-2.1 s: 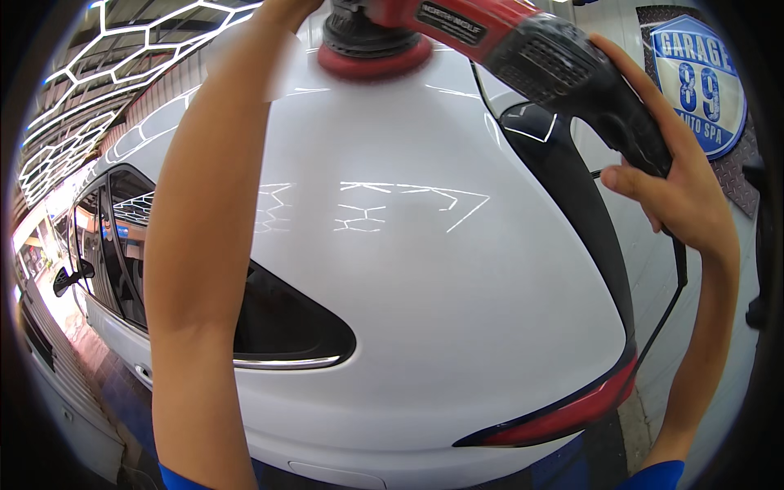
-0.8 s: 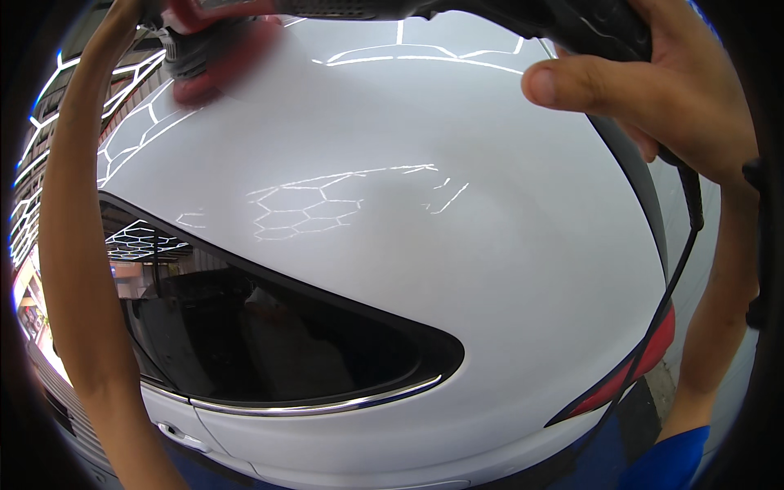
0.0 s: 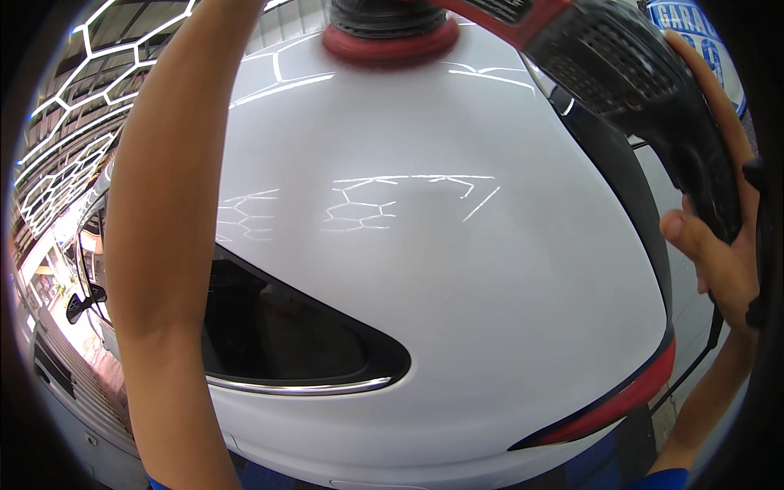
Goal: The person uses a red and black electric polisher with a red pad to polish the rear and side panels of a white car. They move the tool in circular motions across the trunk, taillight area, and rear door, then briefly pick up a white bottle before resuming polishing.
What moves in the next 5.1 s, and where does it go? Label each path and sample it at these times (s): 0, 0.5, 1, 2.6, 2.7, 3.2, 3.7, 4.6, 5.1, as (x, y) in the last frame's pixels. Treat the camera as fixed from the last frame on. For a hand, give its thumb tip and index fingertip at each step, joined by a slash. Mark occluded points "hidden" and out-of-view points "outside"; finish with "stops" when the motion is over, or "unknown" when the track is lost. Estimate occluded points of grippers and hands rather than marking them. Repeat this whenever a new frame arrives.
red and black electric polisher: (557, 34) (595, 69) (258, 73) (141, 183) (137, 184) (173, 198) (225, 330) (209, 298) (550, 248)
left hand: outside outside outside (85, 97)/(105, 114) (89, 102)/(102, 120) (106, 78)/(133, 92) (126, 101)/(168, 125) (154, 62)/(178, 92) outside
right hand: (656, 255)/(684, 116) (665, 273)/(707, 128) (440, 244)/(259, 47) (248, 283)/(142, 193) (232, 280)/(136, 196) (306, 364)/(221, 244) (361, 456)/(343, 423) (327, 444)/(274, 395) (511, 440)/(607, 358)

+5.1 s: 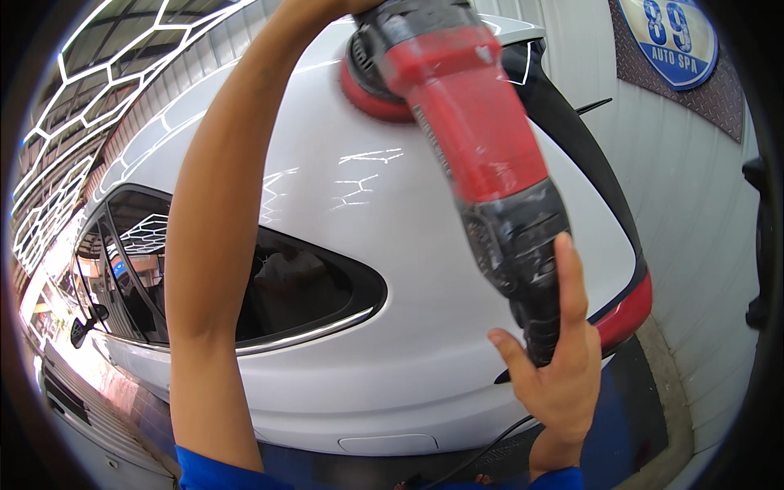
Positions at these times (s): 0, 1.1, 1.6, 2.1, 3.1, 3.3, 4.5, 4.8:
red and black electric polisher: (486, 157) (257, 87) (450, 42) (542, 57) (186, 133) (215, 177) (645, 242) (639, 201)
left hand: outside (203, 4)/outside outside outside (155, 45)/(165, 50) (168, 38)/(182, 62) (661, 121)/(635, 112) (628, 58)/(597, 59)
right hand: (495, 338)/(551, 235) (390, 245)/(334, 105) (553, 224)/(548, 63) (599, 233)/(621, 82) (291, 287)/(221, 173) (327, 338)/(269, 242) (620, 334)/(664, 287) (628, 316)/(671, 250)

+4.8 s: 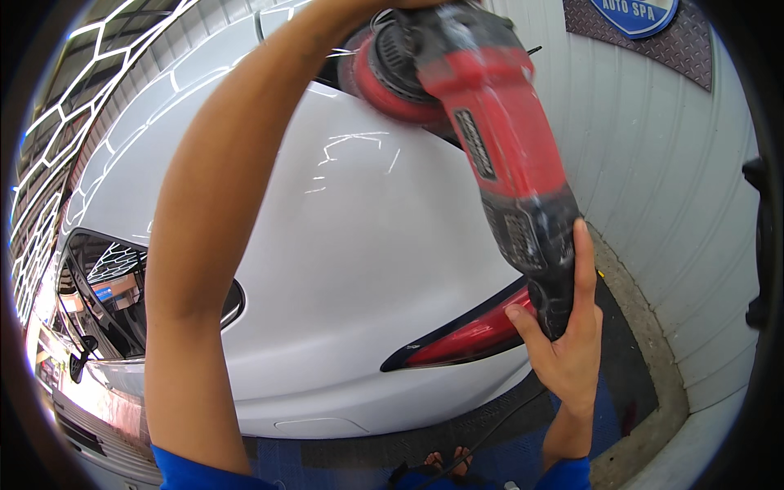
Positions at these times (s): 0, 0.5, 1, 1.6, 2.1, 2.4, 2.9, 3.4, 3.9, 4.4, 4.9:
red and black electric polisher: (512, 159) (476, 101) (347, 191) (470, 108) (520, 130) (464, 65) (515, 77) (484, 97) (489, 99) (537, 154) (479, 106)
left hand: outside outside outside/(271, 23) outside outside outside outside outside outside outside outside
right hand: (515, 310)/(575, 222) (491, 298)/(555, 149) (438, 365)/(445, 270) (533, 273)/(537, 184) (555, 267)/(581, 178) (529, 214)/(548, 97) (556, 238)/(588, 127) (529, 259)/(567, 149) (532, 263)/(570, 162) (542, 292)/(591, 212) (513, 264)/(548, 162)

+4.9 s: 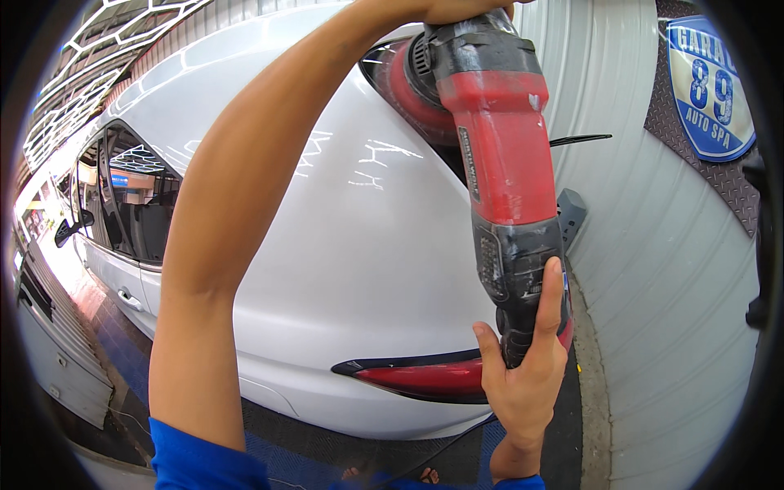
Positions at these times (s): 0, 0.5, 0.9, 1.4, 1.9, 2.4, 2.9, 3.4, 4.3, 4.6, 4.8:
red and black electric polisher: (511, 184) (495, 148) (485, 113) (512, 232) (563, 328) (585, 343) (570, 190) (583, 316) (583, 256) (586, 325) (588, 356)
left hand: outside/(493, 12) outside outside (543, 35)/(499, 48) (621, 221)/(594, 204) (628, 255)/(600, 237) (548, 66)/(519, 59) (617, 212)/(595, 186) (577, 124)/(560, 113) (614, 214)/(590, 197) (621, 262)/(598, 244)
right hand: (482, 332)/(550, 259) (480, 287)/(536, 217) (483, 253)/(534, 166) (481, 352)/(541, 298) (502, 410)/(558, 384) (546, 442)/(592, 395) (594, 345)/(623, 247) (552, 423)/(599, 366) (580, 387)/(624, 299) (560, 427)/(609, 367) (556, 448)/(604, 396)

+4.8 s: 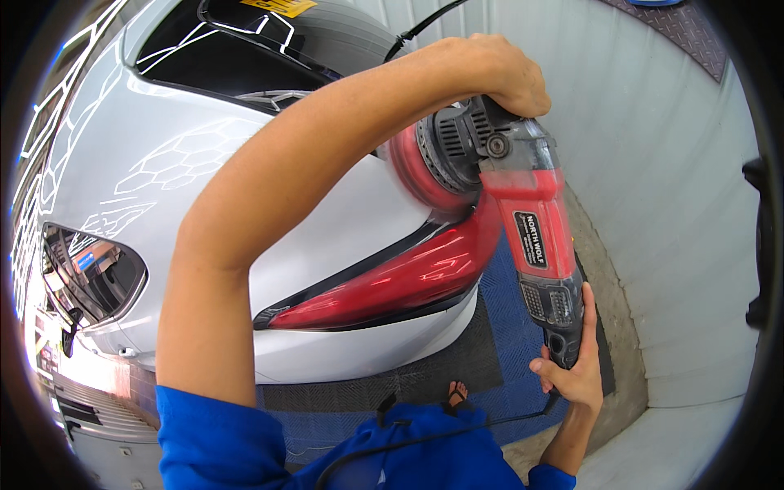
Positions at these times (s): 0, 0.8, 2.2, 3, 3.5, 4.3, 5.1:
red and black electric polisher: (537, 233) (288, 249) (235, 359) (298, 329) (345, 282) (167, 248) (86, 249)
left hand: (539, 99)/(504, 89) (246, 30)/(222, 66) (144, 335)/(122, 313) (201, 296)/(150, 251) (256, 194)/(204, 119) (68, 147)/(71, 121) unknown
right hand: (531, 361)/(582, 279) (359, 345)/(339, 322) (340, 391)/(314, 385) (373, 376)/(381, 357) (372, 360)/(381, 345) (280, 351)/(289, 305) (159, 336)/(154, 287)

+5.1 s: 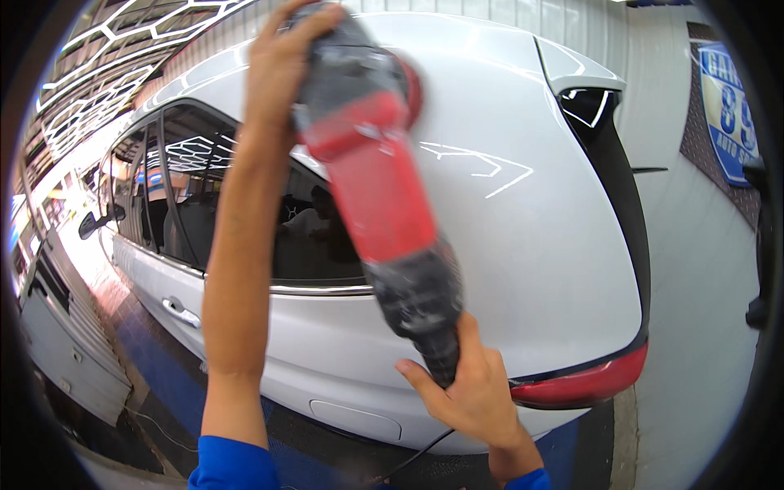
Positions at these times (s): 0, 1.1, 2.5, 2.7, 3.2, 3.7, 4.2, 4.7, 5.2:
red and black electric polisher: (382, 206) (482, 93) (581, 85) (560, 78) (360, 70) (385, 122) (567, 166) (468, 166) (353, 154)
left hand: (320, 11)/outside outside outside outside outside outside outside outside outside
right hand: (403, 365)/(441, 311) (471, 295)/(534, 186) (606, 317)/(634, 188) (575, 318)/(617, 185) (409, 321)/(450, 168) (424, 368)/(460, 251) (524, 362)/(592, 278) (448, 367)/(520, 278) (387, 365)/(429, 261)

